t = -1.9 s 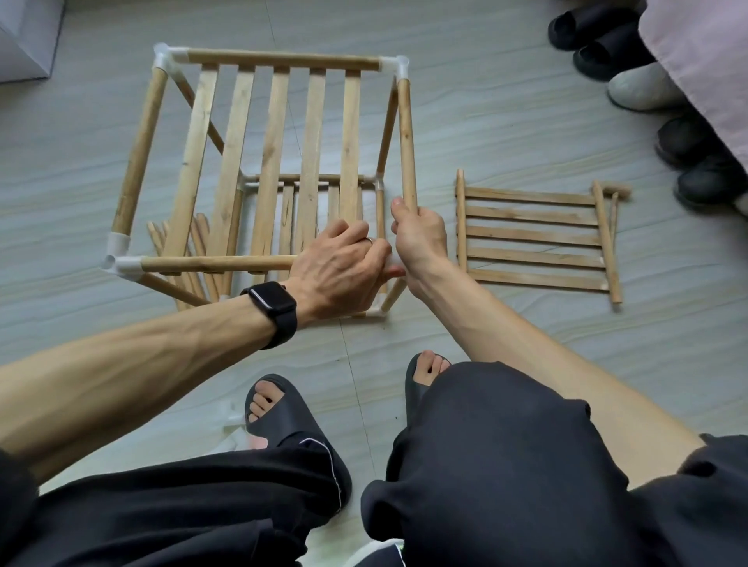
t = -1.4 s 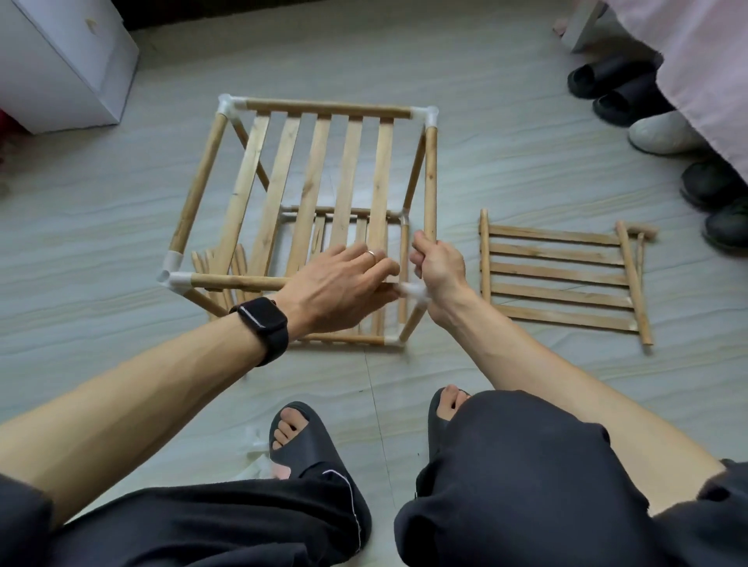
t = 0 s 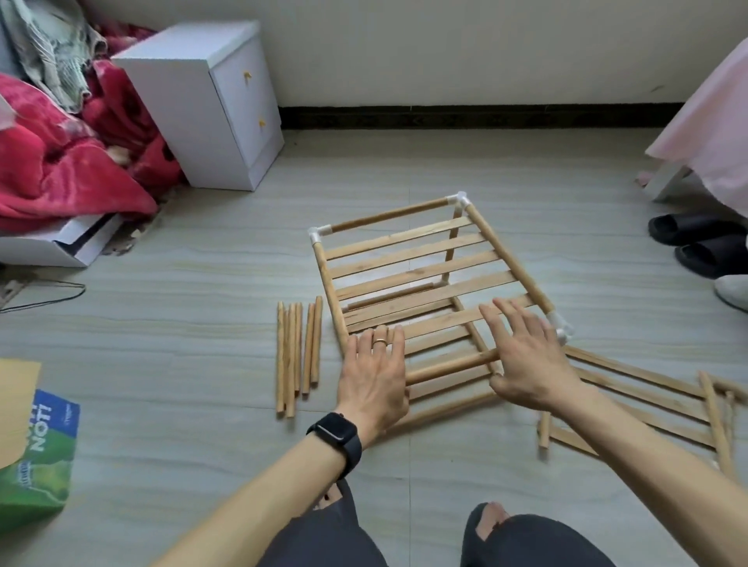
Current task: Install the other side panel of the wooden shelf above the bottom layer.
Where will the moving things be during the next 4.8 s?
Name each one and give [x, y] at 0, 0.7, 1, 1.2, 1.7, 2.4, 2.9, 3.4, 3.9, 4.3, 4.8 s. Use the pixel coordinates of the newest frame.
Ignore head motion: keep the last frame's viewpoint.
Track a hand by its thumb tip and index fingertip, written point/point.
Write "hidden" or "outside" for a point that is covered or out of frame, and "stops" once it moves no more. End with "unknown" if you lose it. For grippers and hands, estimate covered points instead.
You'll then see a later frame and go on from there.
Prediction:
wooden slatted shelf frame: [427, 310] [416, 287] [418, 287] [416, 284] [415, 285] [415, 280] [412, 274] [416, 278] [421, 270] stops
left hand: [405, 381]/[396, 323] [370, 345]/[366, 300] [367, 338]/[360, 301] [370, 330]/[360, 297] [357, 333]/[357, 293] [358, 334]/[361, 291] [348, 320]/[354, 286] [326, 285]/[318, 271] [307, 257]/[338, 272] [304, 263]/[334, 272] [321, 267]/[337, 272]
right hand: [494, 373]/[484, 305] [494, 352]/[478, 292] [491, 344]/[480, 300] [490, 338]/[479, 299] [501, 345]/[492, 306] [496, 349]/[492, 295] [496, 326]/[495, 295] [529, 313]/[519, 300] [533, 284]/[503, 280] [543, 277]/[494, 288] [515, 280]/[495, 285]

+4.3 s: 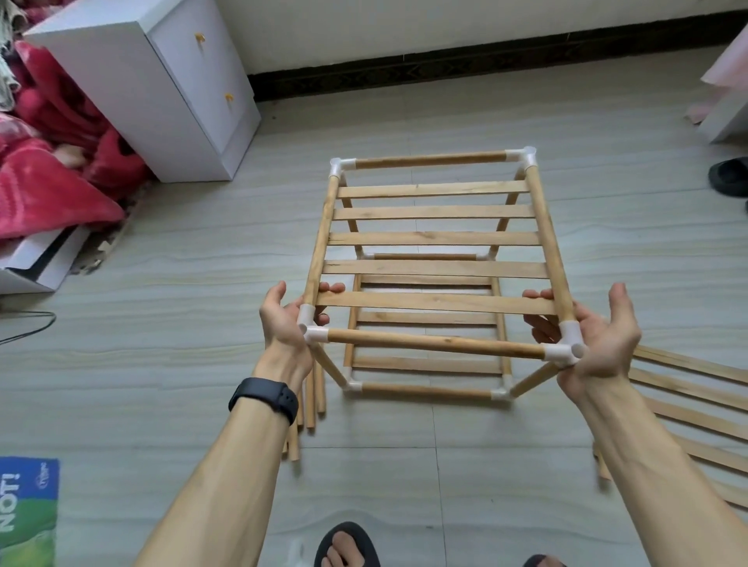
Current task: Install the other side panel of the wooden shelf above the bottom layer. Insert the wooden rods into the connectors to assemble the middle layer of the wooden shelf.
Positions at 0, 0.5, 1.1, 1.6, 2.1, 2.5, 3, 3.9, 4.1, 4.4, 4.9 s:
wooden slatted shelf frame: [432, 271] [432, 273] [453, 327] [452, 319] [462, 324] [486, 332] [493, 377] [493, 377] [493, 377] [493, 377] [467, 353]
wooden rod: hidden hidden hidden hidden [299, 359] [299, 359] [307, 360] [415, 289] [487, 323] [612, 321] outside
left hand: [283, 284]/[324, 293] [305, 289]/[327, 293] [348, 329]/[335, 352] [338, 328]/[323, 338] [356, 355]/[343, 356] [286, 343]/[302, 386] [316, 396]/[316, 396] [344, 327]/[346, 340] [404, 363]/[397, 369] outside/[481, 421] [495, 490]/[498, 378]
right hand: [612, 282]/[539, 298] [571, 287]/[542, 296] [606, 341]/[611, 355] [600, 335]/[612, 354] [534, 346]/[573, 304] [348, 315]/[364, 269] [349, 334]/[366, 282] [414, 322]/[454, 238] [466, 325]/[473, 263] [592, 300]/[588, 293] outside

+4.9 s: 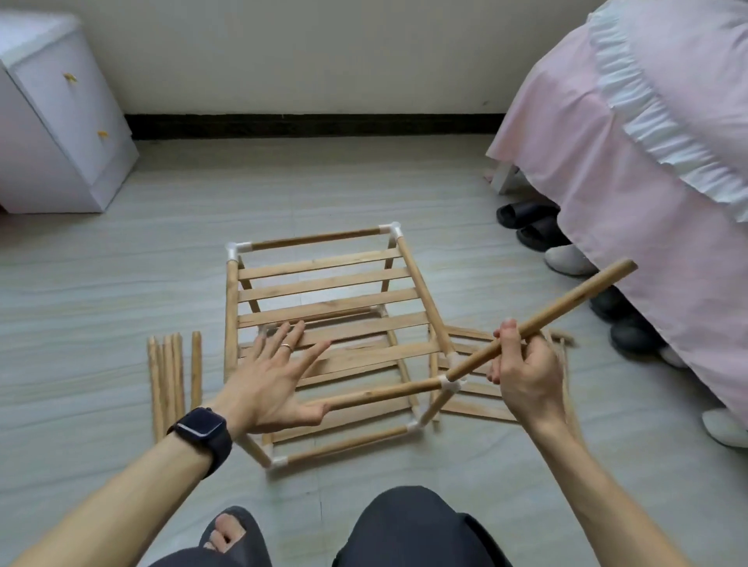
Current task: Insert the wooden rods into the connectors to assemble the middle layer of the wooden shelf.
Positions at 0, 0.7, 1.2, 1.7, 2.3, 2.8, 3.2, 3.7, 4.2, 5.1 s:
wooden slatted shelf frame: [330, 339] [328, 336] [328, 334] [335, 321] [335, 321] [335, 321] [335, 321] [335, 321] [335, 321] [336, 314]
wooden rod: [541, 319] [539, 326] [507, 331] [493, 306] stops
wooden rod: [179, 376] [179, 376] [179, 376] [179, 376] [179, 376] [175, 376] [162, 291] [258, 296] [327, 299] [280, 310]
left hand: [328, 404]/[330, 332] [331, 402]/[328, 331] [333, 404]/[331, 336] [240, 374]/[237, 340] [192, 435]/[190, 421] [205, 385]/[208, 388] [73, 278]/[118, 288] [115, 231]/[175, 259] [215, 336]/[230, 342] [251, 393]/[252, 390]
right hand: [511, 317]/[495, 341] [496, 334]/[494, 341] [476, 346]/[479, 343] [400, 398]/[404, 397] [224, 354]/[223, 318] [225, 346]/[223, 311] [220, 338]/[236, 279] [279, 328]/[295, 342] [346, 260]/[321, 285] [255, 285]/[254, 309]

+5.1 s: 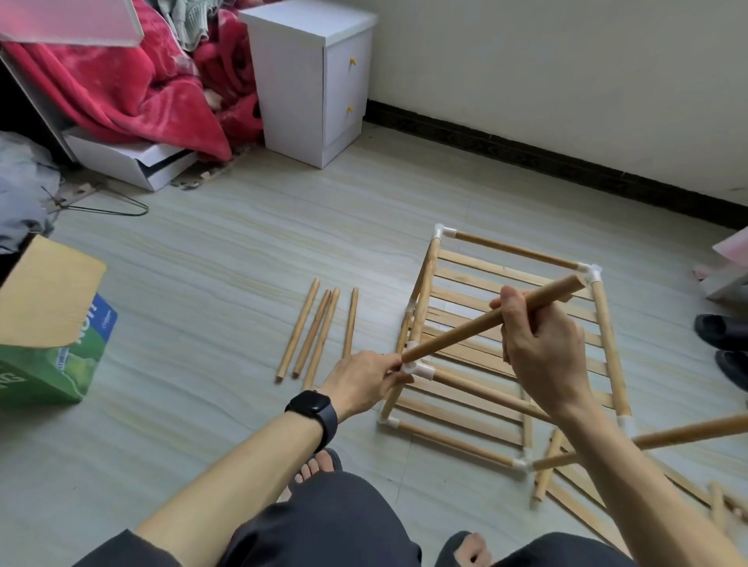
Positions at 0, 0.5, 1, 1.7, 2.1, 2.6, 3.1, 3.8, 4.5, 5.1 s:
wooden slatted shelf frame: [505, 341] [492, 330] [500, 334] [522, 341] [517, 329] [490, 351] [490, 349] [490, 341] [518, 331] [508, 335]
wooden rod: [493, 318] [503, 339] [437, 307] [468, 328] [534, 363] [717, 378] [730, 363] [702, 323] [612, 225] [612, 225]
left hand: [409, 370]/[407, 367] [407, 368]/[405, 365] [408, 371]/[405, 372] [409, 325]/[435, 307] [436, 353]/[455, 337] [472, 399]/[477, 345] [473, 376]/[482, 346] [433, 367]/[447, 340] [438, 347]/[414, 344] [429, 348]/[425, 303]
right hand: [507, 290]/[491, 308] [514, 317]/[500, 331] [423, 287]/[433, 313] [458, 290]/[442, 319] [535, 336]/[512, 356] [715, 334]/[689, 364] [717, 332]/[703, 358] [660, 308]/[689, 317] [580, 397]/[559, 405] [507, 348]/[516, 328]

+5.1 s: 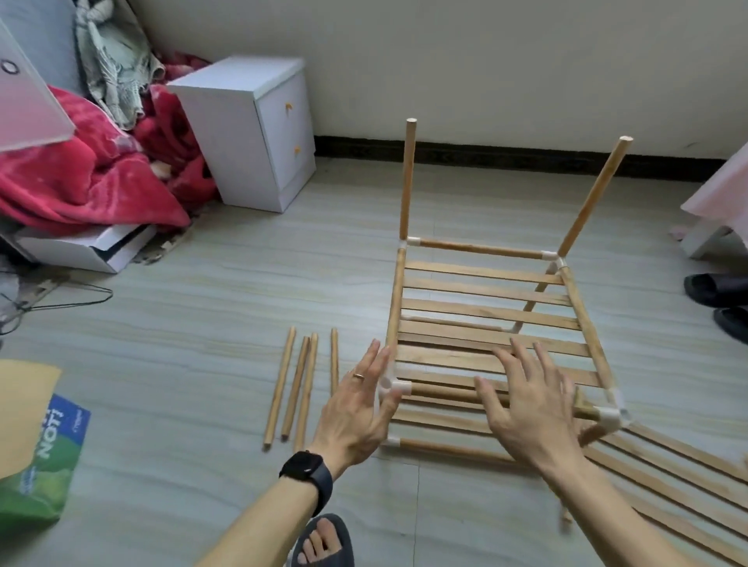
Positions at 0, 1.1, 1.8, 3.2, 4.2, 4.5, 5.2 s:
wooden slatted shelf frame: [491, 345] [491, 345] [491, 345] [460, 366] [471, 355] [487, 360] [487, 360]
wooden rod: [334, 365] [343, 367] [479, 295] outside [715, 409] [697, 388] [721, 412]
left hand: [400, 393]/[388, 345] [346, 406]/[351, 417] [415, 355]/[421, 358] [576, 421]/[538, 378] [507, 422]/[502, 381] [364, 336]/[352, 321] [280, 435]/[277, 424]
right hand: [481, 377]/[490, 348] [376, 352]/[384, 315] [474, 323]/[517, 265] outside [677, 377]/[679, 413] [638, 399]/[696, 400] [357, 357]/[362, 328]

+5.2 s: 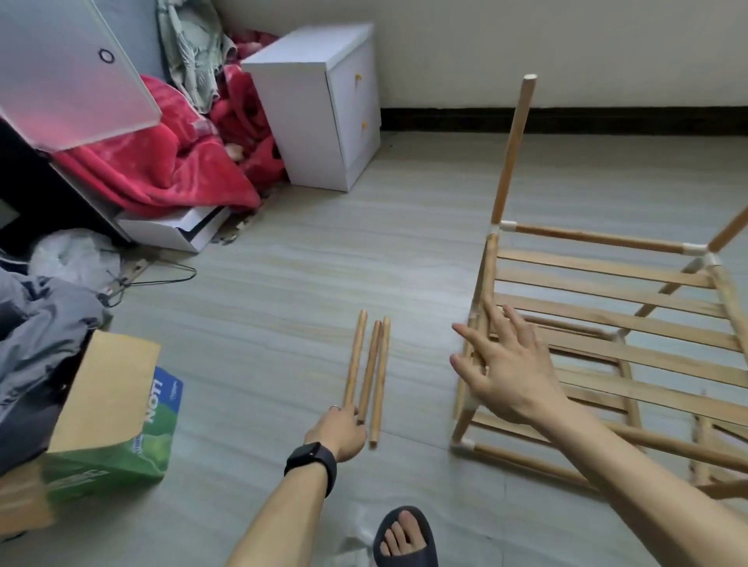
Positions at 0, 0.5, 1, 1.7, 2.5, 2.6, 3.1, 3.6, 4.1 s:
wooden slatted shelf frame: [602, 351] [602, 351] [602, 351] [602, 351] [619, 377] [616, 376] [620, 371] [617, 360] [613, 373]
wooden rod: [369, 372] [372, 363] [427, 295] [619, 366] [673, 446] [666, 434] [614, 442] [610, 473] [591, 454]
left hand: [361, 423]/[355, 411] [365, 412]/[359, 413] [413, 371]/[412, 364] [488, 382]/[486, 363] [464, 400]/[525, 358] [490, 405]/[525, 357] [513, 401]/[529, 363] [518, 399]/[521, 361] [504, 373]/[496, 359]
right hand: [453, 352]/[454, 319] [463, 361]/[457, 327] [481, 389]/[479, 347] [746, 345]/[723, 338] [703, 325]/outside [695, 317]/outside [587, 357]/[675, 409] [582, 426]/[653, 466] [528, 377]/[556, 428]

